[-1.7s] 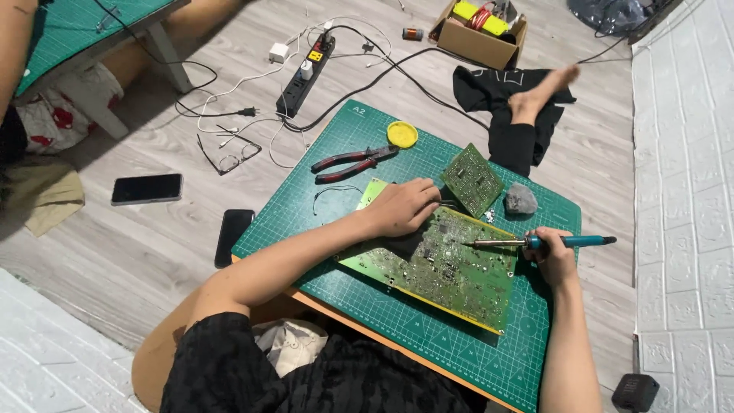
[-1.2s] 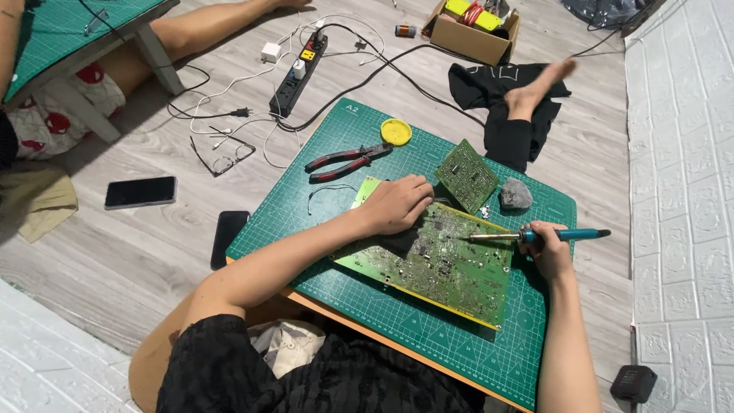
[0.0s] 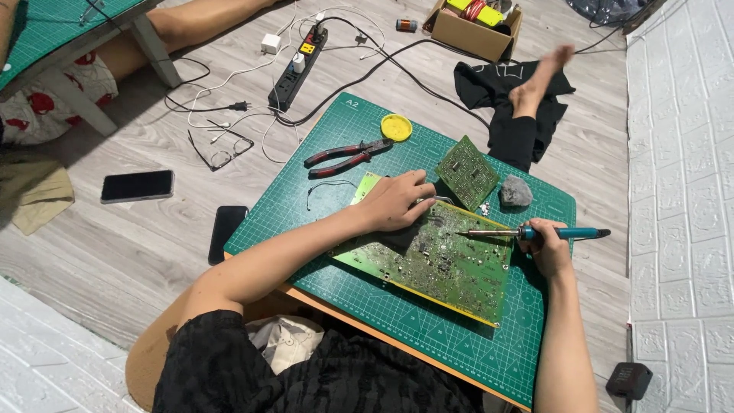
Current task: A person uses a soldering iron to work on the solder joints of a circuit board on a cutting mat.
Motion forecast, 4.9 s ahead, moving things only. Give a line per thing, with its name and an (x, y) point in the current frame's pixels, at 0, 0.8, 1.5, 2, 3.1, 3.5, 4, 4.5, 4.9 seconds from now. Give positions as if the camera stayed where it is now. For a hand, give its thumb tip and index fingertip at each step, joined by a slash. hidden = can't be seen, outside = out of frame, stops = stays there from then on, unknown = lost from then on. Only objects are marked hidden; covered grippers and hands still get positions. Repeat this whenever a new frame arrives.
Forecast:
metal tweezers: (436, 198) (435, 198) (431, 197) (431, 198) (430, 198) (432, 197) (424, 194) (432, 206) (423, 213)
left hand: (431, 201)/(428, 196) (431, 200)/(426, 197) (427, 199)/(422, 194) (428, 199)/(421, 196) (426, 200)/(421, 192) (427, 200)/(424, 191) (424, 197)/(420, 188) (429, 210)/(424, 204) (411, 200)/(404, 193)
right hand: (533, 217)/(526, 237) (534, 219)/(528, 233) (533, 218)/(525, 227) (534, 218)/(527, 224) (533, 219)/(525, 224) (537, 221)/(528, 225) (537, 217)/(530, 217) (536, 223)/(532, 239) (536, 228)/(532, 240)

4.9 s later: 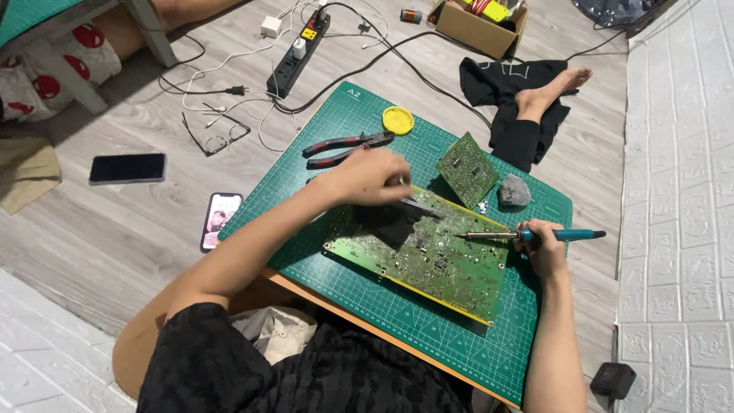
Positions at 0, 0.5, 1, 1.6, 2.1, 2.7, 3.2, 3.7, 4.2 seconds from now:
teal soldering iron: (529, 235) (528, 230) (530, 229) (524, 231) (523, 229) (517, 225) (515, 224) (524, 226) (537, 232)
metal tweezers: (420, 206) (418, 197) (418, 197) (418, 197) (418, 197) (423, 200) (419, 199) (425, 202) (440, 193)
left hand: (408, 192)/(401, 185) (390, 209)/(402, 207) (62, 100)/(46, 89) (62, 65)/(52, 60) (383, 172)/(386, 169) (413, 209)/(406, 202) (409, 199)/(408, 187) (409, 203)/(411, 197) (428, 189)/(437, 188)
right hand: (531, 225)/(526, 238) (530, 219)/(527, 235) (533, 220)/(524, 225) (530, 222)/(521, 223) (526, 218)/(520, 232) (523, 216)/(515, 224) (524, 215)/(516, 220) (531, 218)/(525, 217) (537, 218)/(528, 234)

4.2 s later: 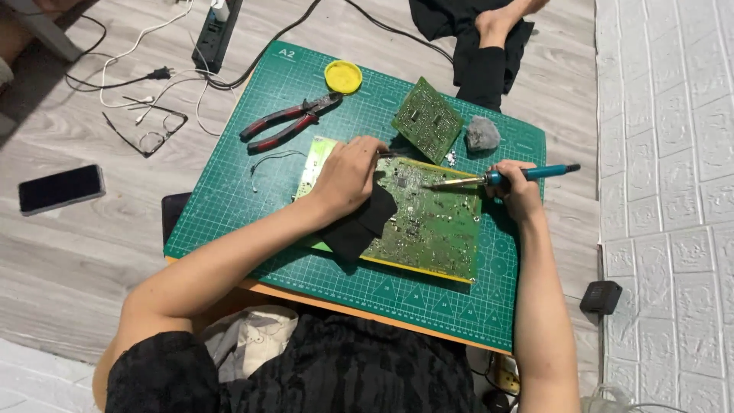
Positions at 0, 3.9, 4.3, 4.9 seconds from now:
teal soldering iron: (500, 178) (487, 162) (497, 164) (488, 168)
metal tweezers: (390, 155) (364, 145) stops
right hand: (498, 163)/(492, 181) (486, 147)/(485, 161) (506, 150)/(498, 157) (491, 151)/(485, 174)

